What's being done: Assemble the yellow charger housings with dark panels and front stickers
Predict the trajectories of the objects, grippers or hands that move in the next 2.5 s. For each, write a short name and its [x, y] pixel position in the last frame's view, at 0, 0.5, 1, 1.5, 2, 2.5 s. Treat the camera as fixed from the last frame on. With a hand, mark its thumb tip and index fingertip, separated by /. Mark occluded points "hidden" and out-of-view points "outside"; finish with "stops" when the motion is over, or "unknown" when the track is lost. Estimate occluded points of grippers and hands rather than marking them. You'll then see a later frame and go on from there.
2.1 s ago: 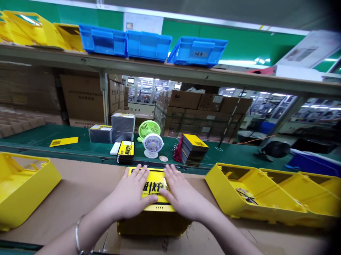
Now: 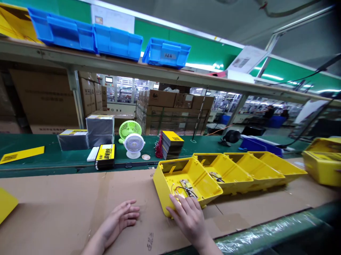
yellow charger housing with front sticker: [185, 184] [189, 179] [168, 173] stops
dark panel with yellow QR face and wire: [173, 136] [173, 136] [173, 136] [172, 135] [171, 135] [165, 121]
yellow charger housing: [253, 171] [255, 169] [247, 164] stops
yellow charger housing: [280, 167] [273, 162] [250, 152] stops
left hand: [130, 204]/[136, 201] [130, 202]/[136, 201] [132, 199]/[136, 200] stops
right hand: [174, 209]/[170, 195] [175, 195]/[179, 179] [172, 145]/[177, 139] [168, 142]/[170, 141] [166, 142]/[169, 140] [172, 130]/[171, 123]

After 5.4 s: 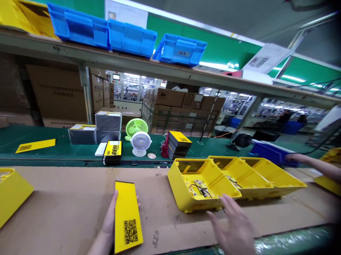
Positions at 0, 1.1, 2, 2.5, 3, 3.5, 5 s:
yellow charger housing with front sticker: [202, 184] [222, 181] [232, 185] stops
yellow charger housing: [13, 194] [13, 194] [13, 194] [10, 205] [6, 219] [122, 219] [149, 222]
dark panel with yellow QR face and wire: [127, 215] [128, 214] [140, 205] [152, 205] [181, 186] [168, 173] [134, 182]
yellow charger housing: [241, 178] [256, 178] [266, 180] stops
yellow charger housing: [269, 176] [282, 177] [293, 177] stops
yellow charger housing: [288, 177] [309, 177] hidden hidden hidden hidden hidden
left hand: [120, 192]/[136, 193] [123, 193]/[136, 195] [112, 203]/[117, 198] unknown
right hand: [201, 210]/[212, 195] [218, 191]/[233, 180] [152, 215]/[147, 206] [162, 210]/[158, 203] [189, 198]/[191, 195] [183, 179]/[182, 171] [145, 177]/[148, 178]

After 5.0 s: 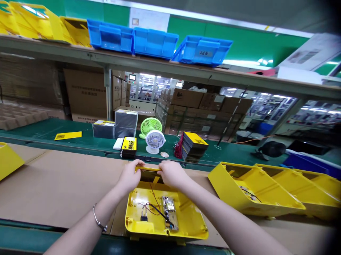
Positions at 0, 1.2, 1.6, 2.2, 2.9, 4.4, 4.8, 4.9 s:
yellow charger housing: [164, 209] [168, 209] [162, 190] [162, 193] [162, 190] [158, 176] stops
dark panel with yellow QR face and wire: [150, 174] [160, 176] [163, 170] [162, 177] [162, 174] [160, 169] stops
front sticker with 3M backing: [129, 144] [129, 144] [129, 144] [129, 144] [129, 144] [152, 180] [154, 222] [156, 221]
left hand: [139, 170]/[145, 166] [137, 170]/[141, 169] [131, 182]/[143, 180] [150, 162]/[147, 161] [147, 161]/[146, 162] [139, 150]/[137, 140] [166, 191]/[163, 176] [168, 194]/[165, 180]
right hand: [160, 171]/[163, 173] [178, 173]/[178, 175] [185, 188]/[181, 188] [171, 168]/[170, 165] [175, 163]/[171, 164] [179, 163]/[180, 158] [167, 183]/[165, 186] [170, 184]/[168, 185]

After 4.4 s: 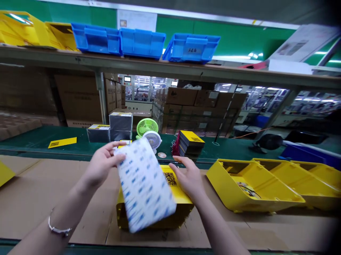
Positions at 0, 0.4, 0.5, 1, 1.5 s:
front sticker with 3M backing: [144, 184] [143, 233] [144, 231] [151, 224] [151, 221]
left hand: [127, 154]/[126, 143] [154, 197]/[153, 180] [155, 201]/[153, 185] [142, 193]/[170, 202] [149, 205]/[166, 197]
right hand: [172, 164]/[173, 158] [155, 189]/[153, 191] [157, 189]/[156, 191] [173, 194]/[167, 194] [163, 191]/[162, 184]

